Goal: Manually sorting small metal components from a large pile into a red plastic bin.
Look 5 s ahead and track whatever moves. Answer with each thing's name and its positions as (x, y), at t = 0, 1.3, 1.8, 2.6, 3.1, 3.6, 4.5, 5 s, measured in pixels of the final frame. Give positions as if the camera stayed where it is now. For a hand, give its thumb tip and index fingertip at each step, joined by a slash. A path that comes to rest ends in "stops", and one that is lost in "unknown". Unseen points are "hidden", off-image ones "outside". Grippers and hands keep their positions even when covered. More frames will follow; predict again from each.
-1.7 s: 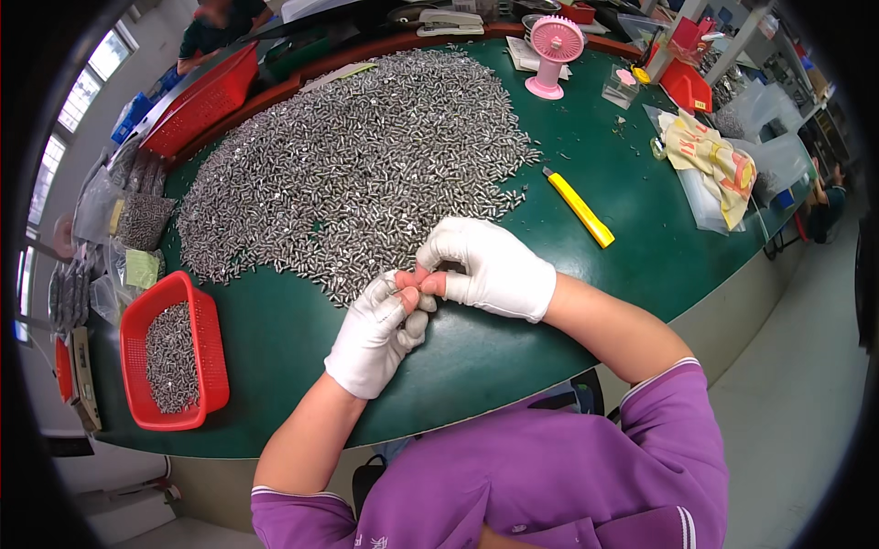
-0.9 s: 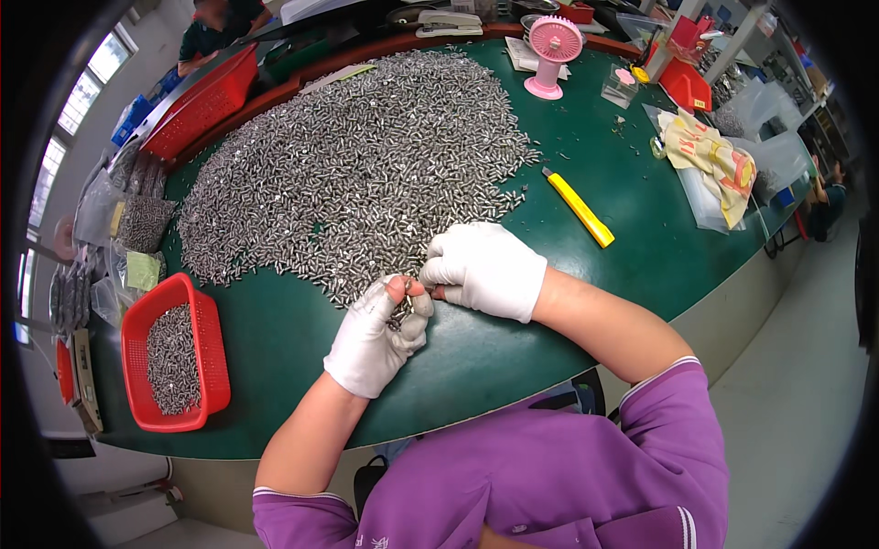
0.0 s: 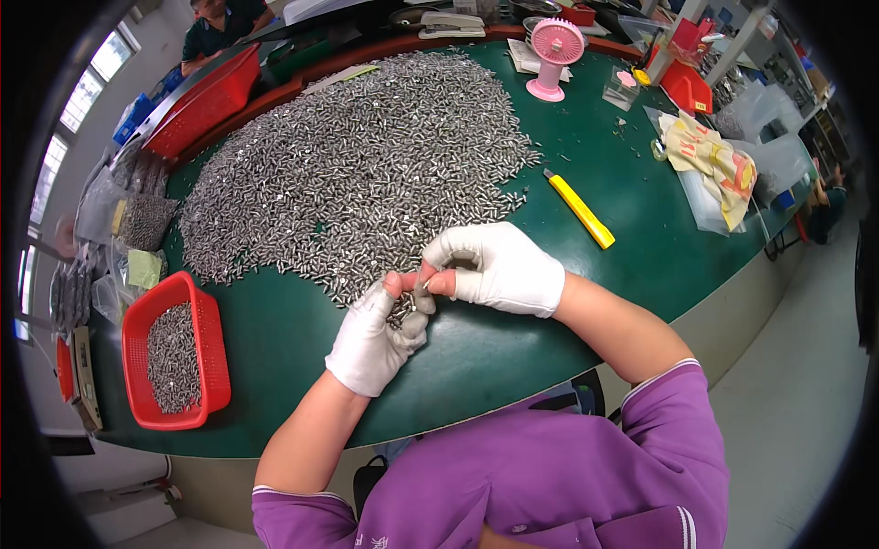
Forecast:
left hand: (389, 273)/(420, 278) (368, 291)/(365, 273) (387, 275)/(394, 296) (412, 300)/(411, 292) (391, 280)/(409, 297) (394, 281)/(415, 295) (409, 292)/(417, 302) (381, 272)/(410, 284)
right hand: (432, 291)/(430, 278) (426, 276)/(423, 261) (435, 257)/(433, 248) (438, 297)/(434, 282) (443, 278)/(439, 270) (440, 300)/(441, 289) (438, 264)/(431, 254) (440, 285)/(434, 276)

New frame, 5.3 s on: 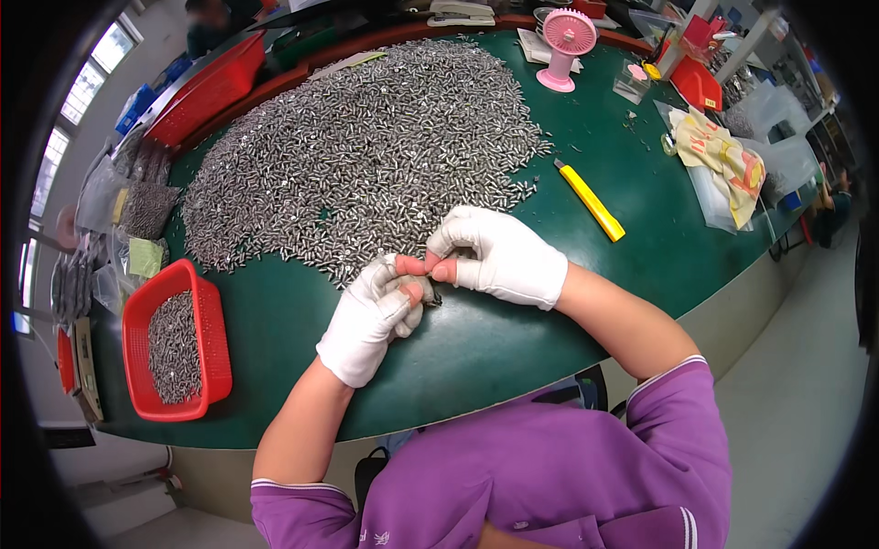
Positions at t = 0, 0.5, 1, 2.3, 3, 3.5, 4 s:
left hand: (416, 284)/(422, 276) (417, 273)/(428, 281) (405, 271)/(418, 272) (411, 263)/(426, 286) (406, 270)/(420, 268) (421, 281)/(425, 280) (391, 262)/(415, 268)
right hand: (437, 277)/(435, 263) (456, 232)/(454, 221) (459, 263)/(458, 253) (436, 280)/(432, 267) (452, 256)/(450, 245) (432, 274)/(431, 263) (449, 265)/(446, 254)

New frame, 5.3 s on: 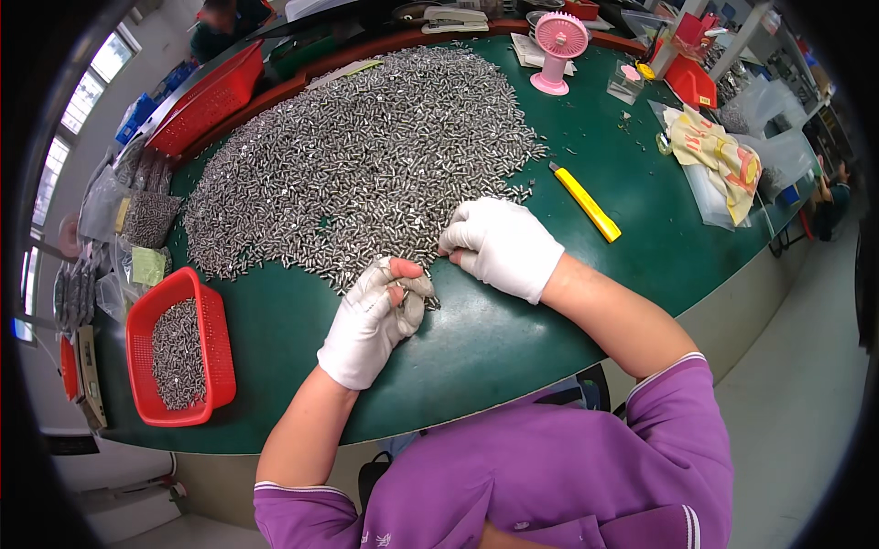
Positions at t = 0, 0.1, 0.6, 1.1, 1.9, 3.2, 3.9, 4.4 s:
left hand: (398, 283)/(411, 273) (400, 282)/(411, 275) (399, 281)/(411, 276) (399, 278)/(412, 277) (424, 292)/(426, 284) (417, 285)/(425, 284) (409, 280)/(420, 282) (412, 279)/(424, 290)
right hand: (456, 253)/(449, 246) (456, 259)/(448, 252) (470, 240)/(462, 235) (468, 247)/(464, 242) (434, 286)/(427, 275) (435, 271)/(430, 258) (451, 257)/(453, 250) (448, 252)/(446, 245)

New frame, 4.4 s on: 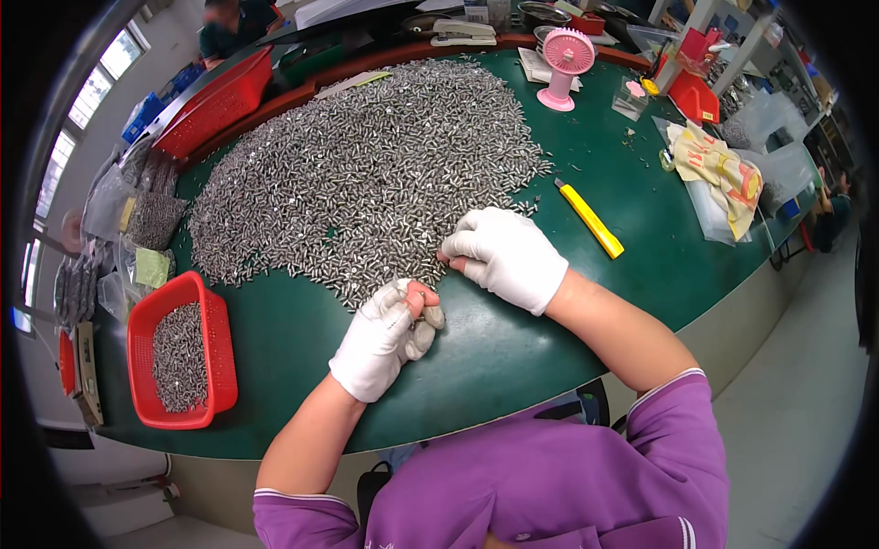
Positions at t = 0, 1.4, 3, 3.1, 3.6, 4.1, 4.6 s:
right hand: (453, 266)/(452, 258) (457, 270)/(456, 259) (449, 276)/(451, 261) (448, 274)/(452, 259) (453, 273)/(456, 260) (437, 298)/(437, 281) (441, 292)/(435, 274)

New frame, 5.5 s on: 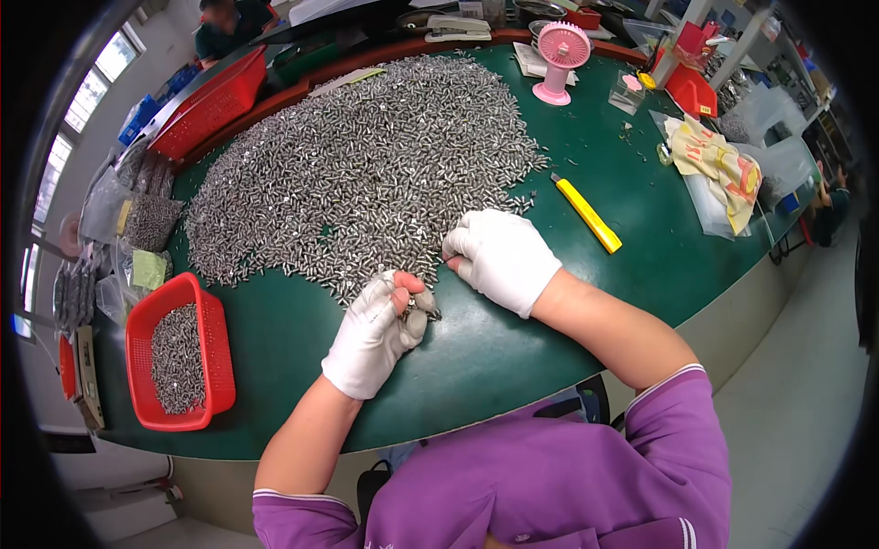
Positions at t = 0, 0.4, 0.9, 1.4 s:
left hand: (402, 289)/(413, 286) (421, 296)/(428, 299) (408, 287)/(421, 298) (406, 291)/(417, 291)
right hand: (453, 263)/(455, 255) (433, 300)/(427, 285) (468, 234)/(463, 228) (463, 257)/(464, 249)

